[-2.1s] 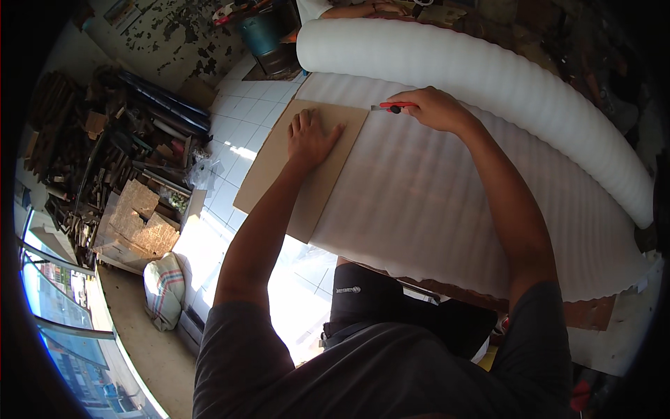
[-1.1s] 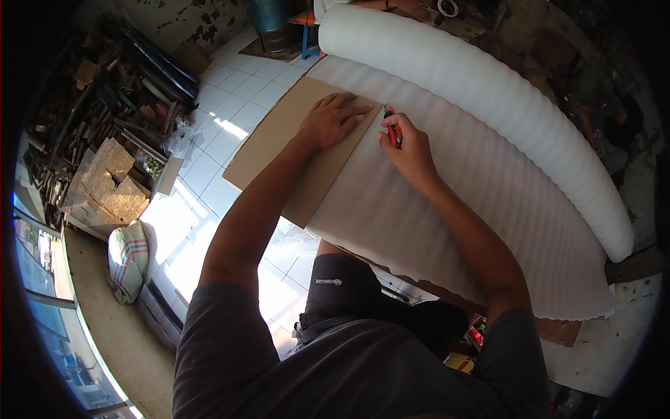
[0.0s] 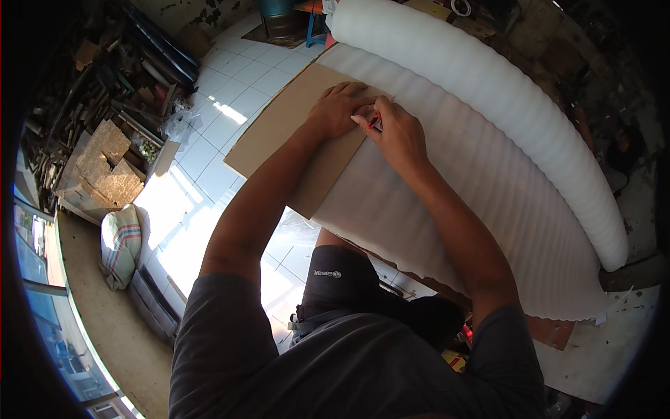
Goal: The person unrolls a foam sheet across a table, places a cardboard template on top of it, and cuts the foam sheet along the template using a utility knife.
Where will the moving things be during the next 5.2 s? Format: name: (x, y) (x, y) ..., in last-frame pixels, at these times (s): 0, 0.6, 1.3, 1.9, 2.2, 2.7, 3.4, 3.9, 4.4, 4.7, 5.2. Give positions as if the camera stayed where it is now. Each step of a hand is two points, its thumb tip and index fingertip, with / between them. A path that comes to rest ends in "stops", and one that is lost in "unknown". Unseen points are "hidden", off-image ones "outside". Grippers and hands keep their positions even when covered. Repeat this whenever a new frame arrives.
red utility knife: (377, 118) (362, 129) (346, 155) (329, 184) (318, 201) (302, 226) (292, 244) (286, 278) (456, 149) (448, 88) (412, 114)
left hand: (364, 116)/(373, 101) (369, 112)/(379, 100) (369, 108)/(379, 99) (370, 106)/(380, 96) (372, 105)/(380, 95) (374, 104)/(381, 93) (372, 104)/(381, 92) (368, 100)/(368, 85) (370, 103)/(376, 87) (371, 103)/(376, 89) (373, 105)/(380, 90)
right hand: (356, 119)/(379, 110) (338, 142)/(363, 122) (320, 173)/(345, 155) (305, 209)/(326, 190) (295, 228)/(311, 209) (279, 252)/(292, 239) (264, 277)/(281, 261) (261, 307)/(280, 291) (452, 154)/(451, 143) (456, 90)/(449, 81) (403, 111)/(408, 102)

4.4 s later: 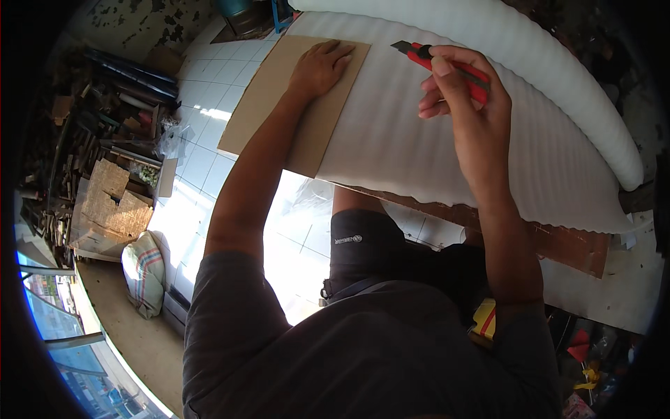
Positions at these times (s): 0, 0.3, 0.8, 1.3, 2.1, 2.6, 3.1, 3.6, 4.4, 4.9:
red utility knife: (438, 62) (416, 16) (391, 55) (388, 58) (369, 50) (354, 84) (361, 108) outside (447, 41) (436, 41)
left hand: (346, 58)/(348, 43) (348, 58)/(350, 44) (350, 59)/(354, 45) (351, 59)/(353, 45) (351, 60)/(351, 48) (348, 60)/(353, 47) (339, 56)/(341, 45) (329, 52)/(331, 42) (313, 53)/(316, 43) (283, 58)/(283, 48)
right hand: (434, 65)/(432, 59) (424, 15)/(416, 11) (380, 55)/(383, 46) (379, 57)/(383, 47) (355, 48)/(368, 46) (338, 84)/(352, 78) (334, 110)/(361, 104) outside (453, 58)/(442, 46) (447, 57)/(433, 50)

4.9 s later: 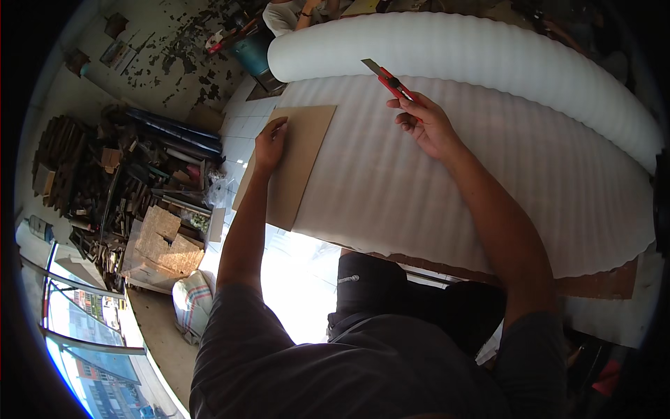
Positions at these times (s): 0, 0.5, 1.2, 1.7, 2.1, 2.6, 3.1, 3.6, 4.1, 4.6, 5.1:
brown cardboard template: (284, 163) (284, 163) (284, 163) (284, 163) (276, 161) (276, 161) (269, 160) (238, 176) (258, 177) stops
left hand: (283, 128)/(283, 118) (234, 215)/(246, 219) (245, 203)/(252, 217) (236, 205)/(241, 206) (232, 200)/(240, 192) (246, 193)/(250, 181) (234, 193)/(238, 186) (211, 219)/(217, 211) (229, 215)/(228, 207) (226, 225)/(226, 220) (229, 224)/(230, 221)

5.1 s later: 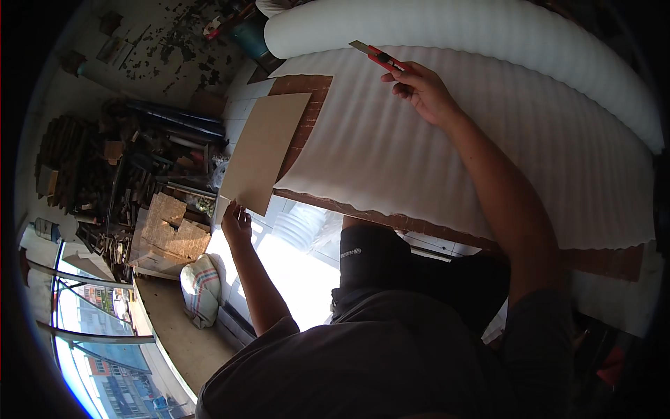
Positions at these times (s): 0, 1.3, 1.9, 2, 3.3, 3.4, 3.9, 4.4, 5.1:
red utility knife: (382, 60) (382, 59) (434, 41) (434, 40) (439, 63) stops
brown cardboard template: (264, 151) (252, 127) (354, 133) (358, 135) (388, 148) stops
left hand: (232, 201)/(233, 197) (220, 192)/(222, 188) (309, 194)/(298, 184) (314, 195)/(304, 186) (362, 210)/(363, 220) (362, 209)/(363, 220) (363, 209)/(364, 220) (325, 205)/(322, 206) (311, 200)/(307, 196)
right hand: (396, 68)/(390, 69) (395, 69)/(389, 68) (446, 48)/(437, 52) (446, 46)/(438, 51) (439, 73)/(446, 72) stops

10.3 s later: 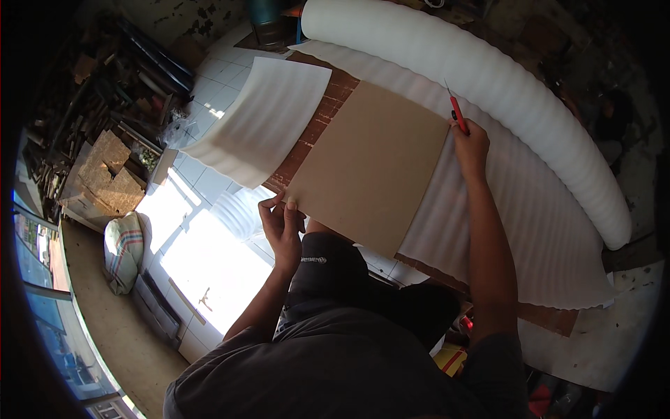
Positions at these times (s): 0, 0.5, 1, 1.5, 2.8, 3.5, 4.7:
red utility knife: (459, 114) (459, 114) (455, 112) (453, 111) (464, 124) (457, 116) (448, 104)

